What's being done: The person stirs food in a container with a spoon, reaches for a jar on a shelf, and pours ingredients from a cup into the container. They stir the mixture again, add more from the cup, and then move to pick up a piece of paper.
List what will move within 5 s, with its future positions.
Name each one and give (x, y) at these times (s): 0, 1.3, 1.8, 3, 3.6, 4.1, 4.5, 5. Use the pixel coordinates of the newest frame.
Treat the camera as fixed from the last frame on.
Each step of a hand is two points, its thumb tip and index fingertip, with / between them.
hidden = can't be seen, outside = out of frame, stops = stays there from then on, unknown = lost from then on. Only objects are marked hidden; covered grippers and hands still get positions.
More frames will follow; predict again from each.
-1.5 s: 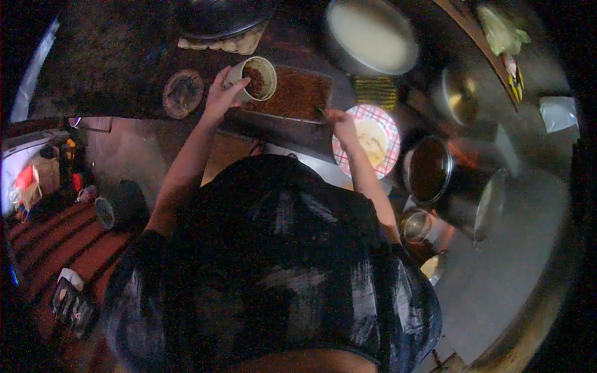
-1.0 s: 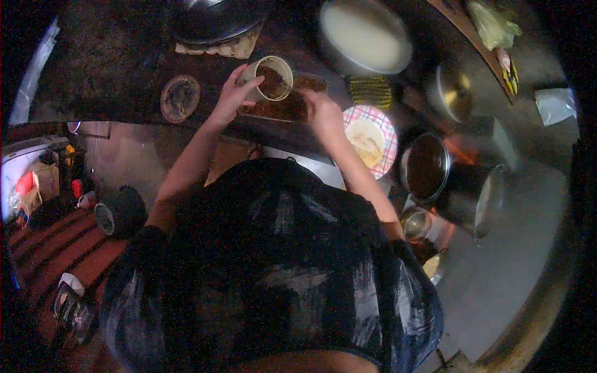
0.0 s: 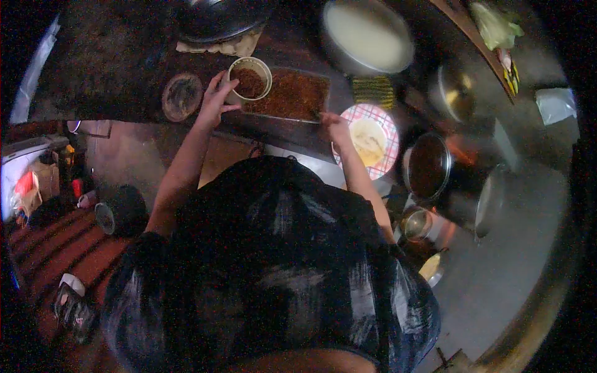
paper cup: (248, 79) (242, 75) (259, 78) (248, 80) (260, 77) (252, 77) (244, 81) (271, 81)
metal spoon: (316, 114) (313, 112) (311, 87) (314, 108) (317, 81) (311, 110) (316, 104) (307, 84)
left hand: (235, 79)/(227, 70) (225, 75)/(227, 71) (249, 79)/(236, 66) (236, 80)/(227, 74) (246, 78)/(240, 70) (236, 77)/(234, 72) (229, 81)/(224, 75) (255, 81)/(248, 70)
right hand: (325, 115)/(321, 112) (321, 115)/(317, 110) (326, 97)/(322, 90) (326, 111)/(322, 108) (335, 99)/(332, 89) (320, 111)/(316, 107) (327, 107)/(323, 105) (323, 95)/(317, 85)

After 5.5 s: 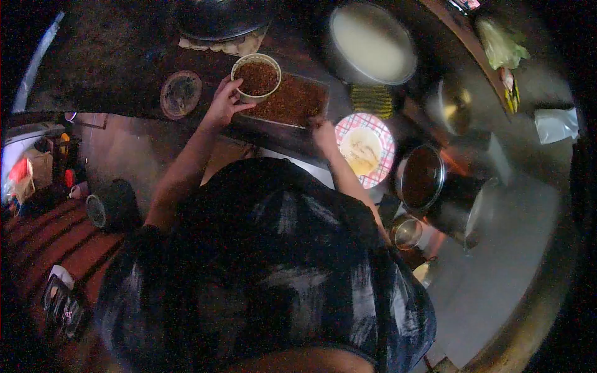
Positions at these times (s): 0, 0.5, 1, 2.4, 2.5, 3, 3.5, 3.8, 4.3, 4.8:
paper cup: (256, 77) (253, 83) (277, 87) (296, 30) (299, 21) (301, 11) (303, 20) stops
metal spoon: (312, 121) (320, 109) (310, 94) (325, 113) (323, 113) (325, 104) (321, 116) (321, 100) (312, 92) (317, 95)
left hand: (239, 79)/(239, 74) (240, 87)/(233, 76) (260, 86)/(257, 78) (291, 26)/(293, 29) (295, 19)/(297, 21) (299, 11)/(293, 17) (220, 78)/(223, 75) (220, 83)/(218, 78) (215, 96)/(212, 90) (202, 109)/(201, 105)
right hand: (315, 123)/(312, 119) (333, 115)/(329, 111) (324, 107)/(320, 98) (340, 132)/(340, 125) (338, 134)/(338, 127) (330, 106)/(329, 100) (324, 124)/(326, 127) (325, 108)/(325, 103) (316, 98)/(314, 96) (324, 100)/(326, 102)

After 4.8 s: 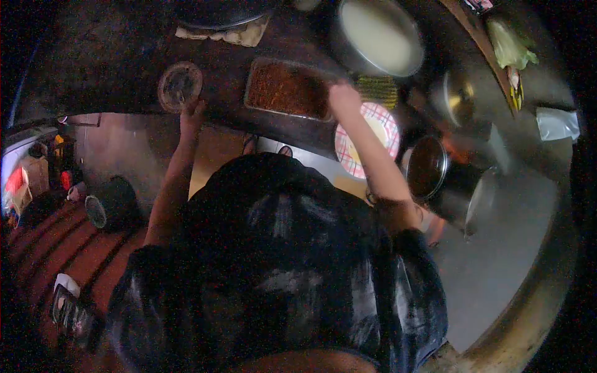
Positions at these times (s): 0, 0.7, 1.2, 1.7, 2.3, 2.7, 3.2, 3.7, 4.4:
metal spoon: (326, 84) (331, 107) (332, 109) (333, 105) (322, 109) (331, 103) (330, 105) (330, 92) (303, 90)
left hand: (203, 101)/(201, 96) (202, 105)/(198, 99) (205, 106)/(202, 101) (207, 106)/(205, 102) (205, 111)/(200, 105) (203, 115)/(200, 112) (204, 119)/(201, 117) (200, 120)/(197, 118) (198, 120)/(195, 119)
right hand: (334, 89)/(335, 92) (336, 109)/(339, 112) (338, 116)/(338, 119) (341, 111)/(343, 113) (332, 111)/(329, 107) (343, 104)/(341, 104) (349, 99)/(350, 99) (343, 86)/(344, 86) (323, 94)/(325, 95)

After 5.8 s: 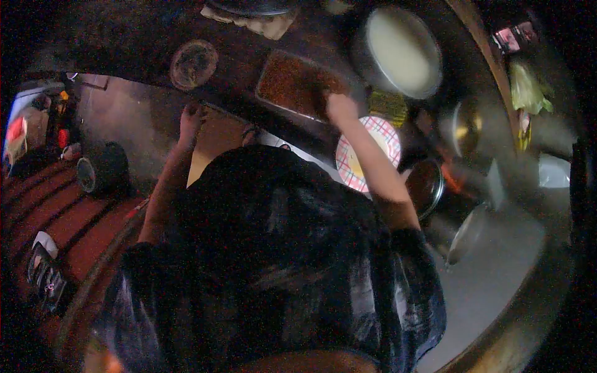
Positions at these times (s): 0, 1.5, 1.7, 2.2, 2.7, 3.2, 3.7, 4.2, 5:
metal spoon: (326, 93) (315, 77) (295, 74) (294, 75) (297, 81) (308, 92) (316, 85) (303, 82) (314, 86)
right hand: (331, 98)/(332, 99) (328, 90)/(327, 91) (305, 81)/(305, 82) (303, 80)/(303, 81) (304, 86)/(304, 86) (315, 95)/(315, 96) (324, 89)/(326, 93) stops

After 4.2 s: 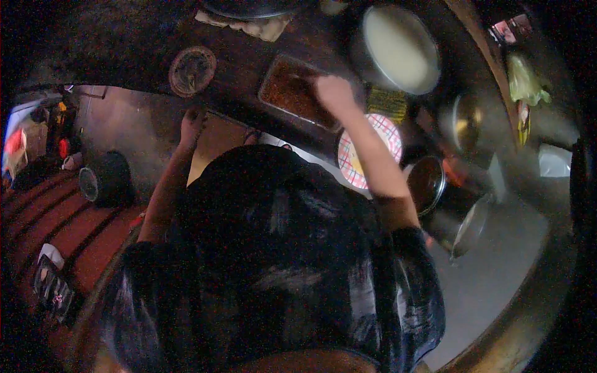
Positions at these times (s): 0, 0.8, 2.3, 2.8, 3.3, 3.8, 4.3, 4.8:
metal spoon: (303, 78) (314, 82) (290, 90) (303, 91) (309, 83) (323, 83) (316, 86) (318, 90)
right hand: (321, 83)/(322, 86) (321, 83)/(323, 86) (303, 87)/(304, 88) (313, 88)/(316, 89) (322, 81)/(323, 82) (333, 83)/(334, 84) (325, 84)/(327, 86) (329, 88)/(330, 90)

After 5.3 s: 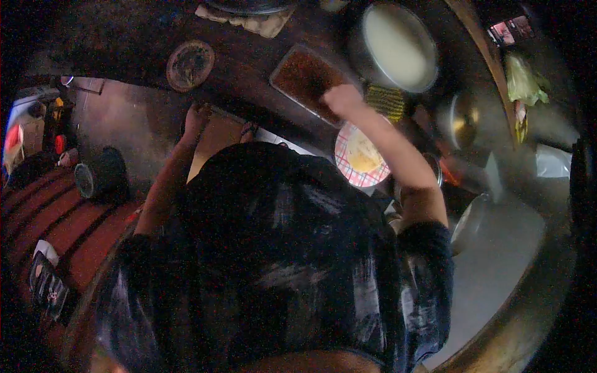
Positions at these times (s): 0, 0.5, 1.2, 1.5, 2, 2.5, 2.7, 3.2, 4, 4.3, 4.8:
metal spoon: (321, 99) (327, 95) (321, 86) (324, 76) (312, 79) (339, 104) (345, 96) (347, 114) (333, 98) (335, 100) (337, 114)
left hand: (207, 105)/(206, 102) (207, 101)/(204, 103) (207, 104)/(204, 104) (208, 105)/(205, 103) (206, 102)/(206, 103) (206, 103)/(204, 102) (208, 104)/(208, 104) (208, 126)/(205, 123) (209, 126)/(209, 123) (209, 130)/(207, 127) (208, 131)/(204, 124)
right hand: (333, 97)/(334, 98) (338, 93)/(339, 93) (332, 86)/(334, 86) (335, 78)/(338, 78) (323, 79)/(325, 80) (350, 102)/(347, 102) (356, 97)/(357, 98) (348, 113)/(350, 111) (337, 104)/(335, 102) (339, 107)/(337, 101) (343, 121)/(340, 115)

